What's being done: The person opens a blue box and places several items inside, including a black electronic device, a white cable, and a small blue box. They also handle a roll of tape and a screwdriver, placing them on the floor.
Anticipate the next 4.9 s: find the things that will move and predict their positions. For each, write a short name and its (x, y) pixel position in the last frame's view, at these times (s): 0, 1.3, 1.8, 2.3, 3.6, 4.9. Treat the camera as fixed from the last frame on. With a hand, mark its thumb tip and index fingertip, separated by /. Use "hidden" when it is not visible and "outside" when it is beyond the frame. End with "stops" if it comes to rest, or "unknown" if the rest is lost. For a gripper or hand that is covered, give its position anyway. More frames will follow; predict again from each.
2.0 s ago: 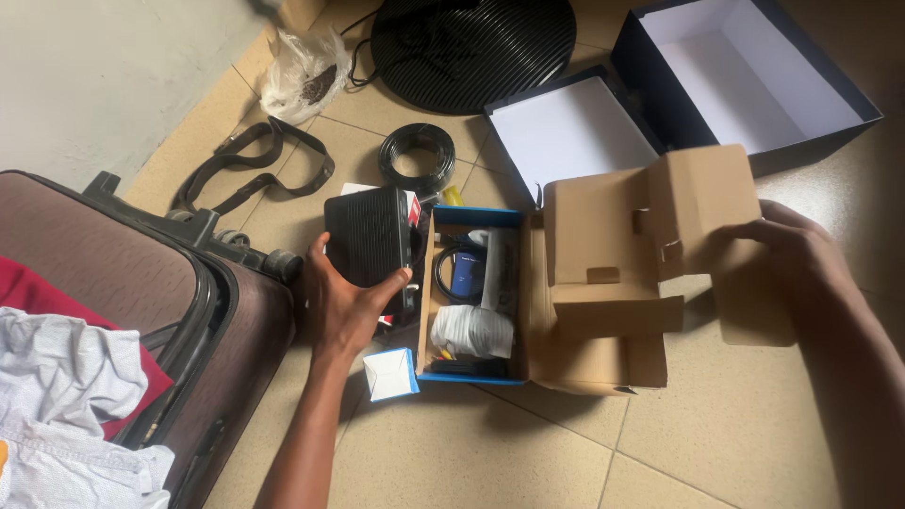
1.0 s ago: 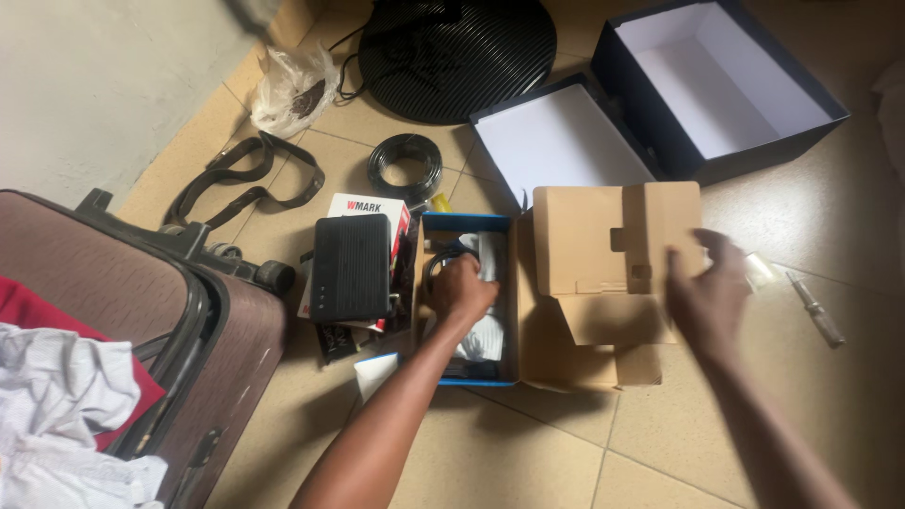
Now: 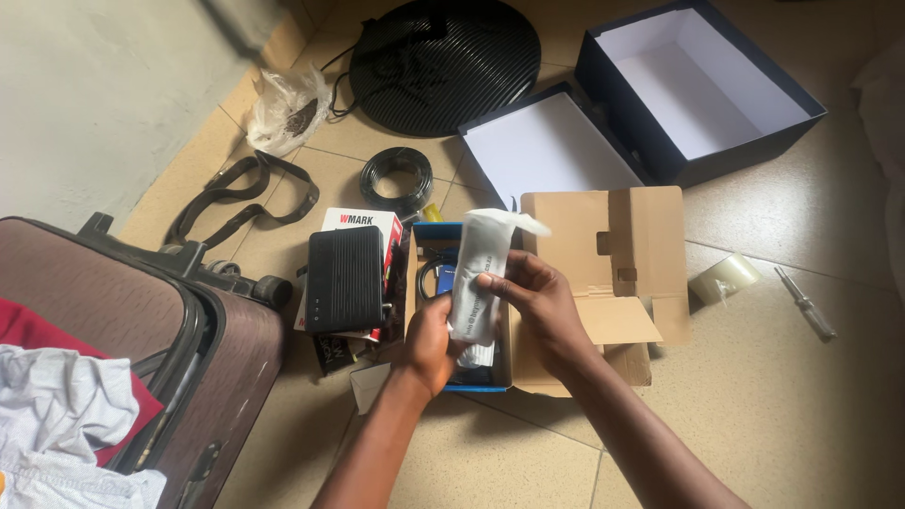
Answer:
white plastic sleeve: (481, 276) (497, 242) (484, 206) (461, 208) (478, 260) (510, 262)
left hand: (457, 295)/(486, 295) (443, 231)/(440, 213) (412, 151)/(431, 128) (393, 149)/(410, 137) (452, 280)/(470, 253) (469, 277)/(467, 287)
right hand: (486, 281)/(486, 265) (573, 228)/(548, 238) (533, 237)/(498, 227) (519, 264)/(501, 227) (538, 227)/(539, 217) (567, 219)/(566, 217)

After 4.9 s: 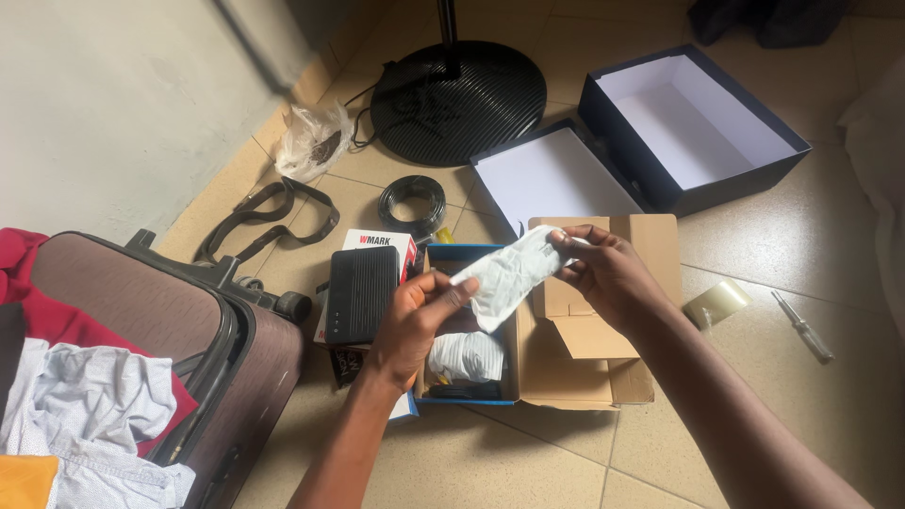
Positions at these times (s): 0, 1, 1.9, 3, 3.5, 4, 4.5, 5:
white plastic sleeve: (509, 274) (519, 268) (482, 294) (479, 285) (518, 273) (508, 185) (548, 186) (526, 201)
left hand: (473, 287)/(471, 297) (492, 283)/(496, 289) (468, 294)/(464, 302) (472, 281)/(471, 265) (516, 317)/(510, 315) (478, 201)/(476, 190) (493, 133)/(501, 134) (513, 271)/(499, 221)
right hand: (562, 238)/(561, 237) (561, 245)/(553, 247) (490, 311)/(492, 302) (498, 290)/(499, 275) (545, 238)/(552, 237) (577, 186)/(563, 176) (563, 207)/(551, 203) (557, 161)/(533, 165)

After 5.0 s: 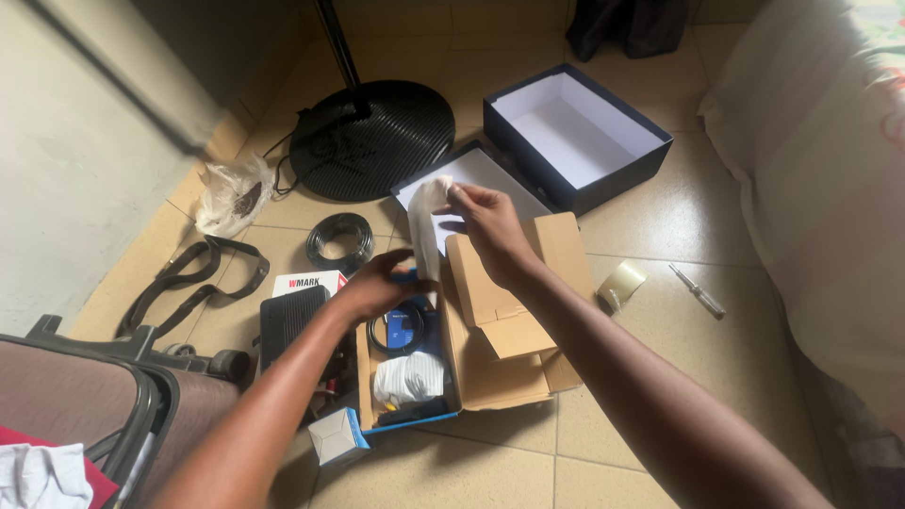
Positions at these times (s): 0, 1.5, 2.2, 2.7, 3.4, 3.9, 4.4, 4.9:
white plastic sleeve: (426, 226) (532, 54) (500, 149) (502, 192) hidden hidden hidden hidden
black remote control: hidden (511, 80) (541, 186) (514, 163) outside hidden hidden hidden
left hand: (435, 290)/(419, 246) outside (421, 105)/(425, 115) (458, 121)/(461, 141) outside unknown
right hand: (451, 185)/(433, 192) (529, 161)/(516, 143) (549, 185)/(541, 165) (537, 142)/(541, 131) unknown

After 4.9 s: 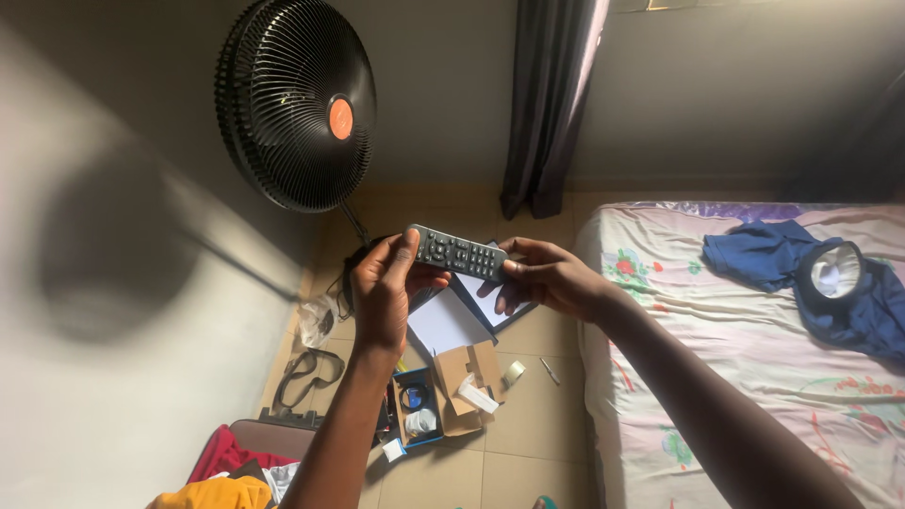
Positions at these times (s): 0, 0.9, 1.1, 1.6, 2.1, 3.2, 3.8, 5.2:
black remote control: (460, 254) (453, 246) (442, 247) (436, 254) (439, 203) (408, 172) (409, 171) (418, 192)
black battery cover: hidden (476, 270) (461, 277) (445, 294) (445, 237) (461, 226) (458, 239) (434, 226)
left hand: (409, 232)/(430, 243) (437, 233)/(451, 240) (419, 225)/(436, 228) (425, 211)/(439, 189) (425, 136)/(442, 120) (385, 108)/(407, 95) (392, 107)/(413, 94) (386, 129)/(427, 120)
right hand: (510, 261)/(492, 258) (465, 285)/(462, 233) (468, 291)/(469, 250) (452, 278)/(454, 259) (445, 215)/(456, 199) (467, 230)/(439, 186) (462, 238)/(419, 199) (444, 214)/(439, 197)

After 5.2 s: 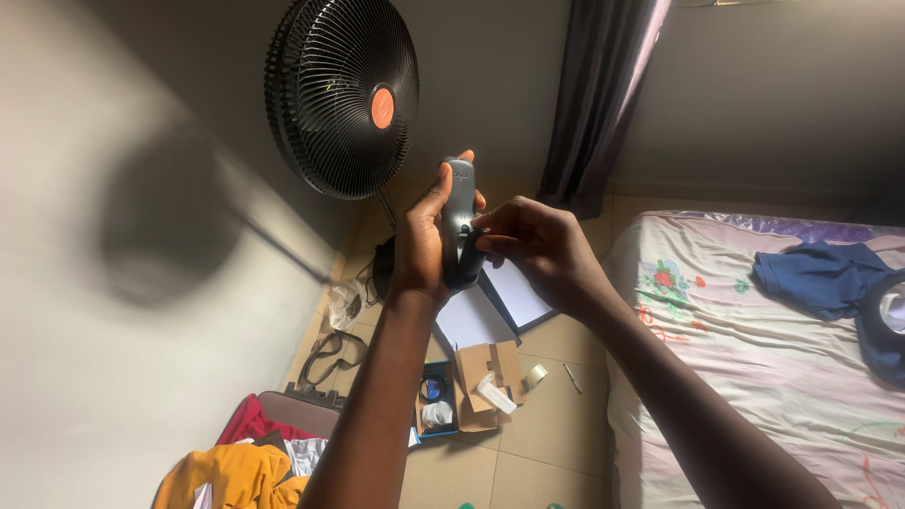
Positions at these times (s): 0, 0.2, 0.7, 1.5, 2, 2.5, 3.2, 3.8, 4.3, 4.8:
black remote control: (458, 222) (457, 221) (471, 207) (488, 226) (487, 196) (511, 210) (513, 202) (490, 210) (496, 226) (494, 232)
black battery cover: (471, 256) (470, 255) (474, 239) (482, 257) (483, 228) (507, 244) (512, 235) (496, 244) (501, 254) (499, 259)
left hand: (437, 165)/(473, 155) (436, 167)/(472, 156) (455, 147)/(489, 138) (485, 176)/(511, 164) (476, 151)/(504, 136) (498, 168)/(530, 151) (514, 228)/(520, 205) (500, 232)/(498, 213) (485, 238)/(485, 218) (491, 250)/(501, 231)
right hand: (481, 246)/(477, 229) (487, 241)/(481, 227) (488, 232)/(481, 212) (499, 244)/(505, 237) (504, 212)/(512, 213) (521, 239)/(524, 240) (523, 222)/(519, 224) (510, 256)/(511, 208) (503, 279)/(506, 248) (503, 279)/(504, 235)

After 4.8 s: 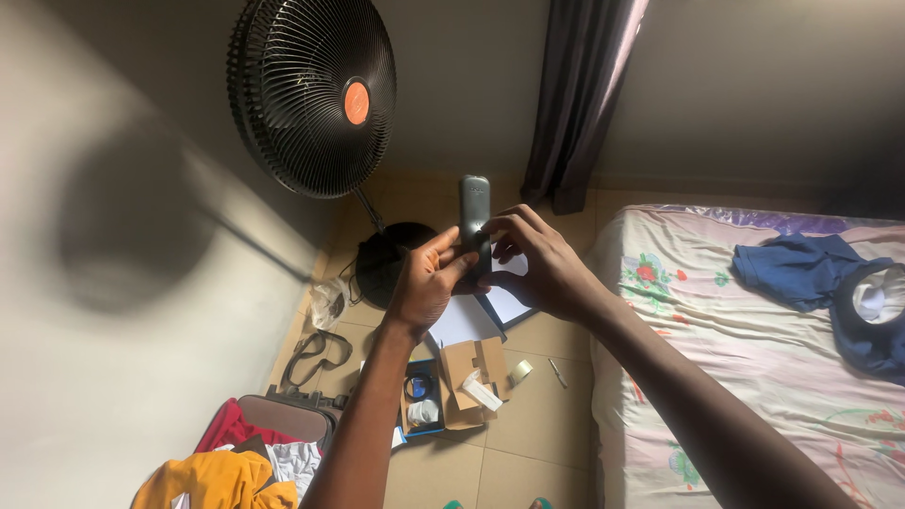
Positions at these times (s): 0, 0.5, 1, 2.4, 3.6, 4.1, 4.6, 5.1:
white plastic sleeve: (481, 392) (481, 392) (481, 392) (481, 392) (481, 392) (456, 417) (446, 391) (442, 386)
black remote control: (475, 232) (478, 237) (481, 237) (483, 227) (490, 311) (476, 319) (461, 340) (456, 347)
left hand: (472, 251)/(482, 231) (468, 247)/(484, 235) (472, 245)/(486, 237) (475, 253)/(485, 230) (473, 383)/(464, 382) (461, 376)/(457, 373) (442, 348)/(444, 348) (444, 346)/(445, 345)
right hand: (485, 280)/(485, 235) (482, 287)/(494, 245) (498, 258)/(505, 234) (493, 244)/(499, 222) (491, 310)/(494, 305) (477, 320)/(478, 317) (466, 343)/(463, 335) (458, 350)/(458, 339)

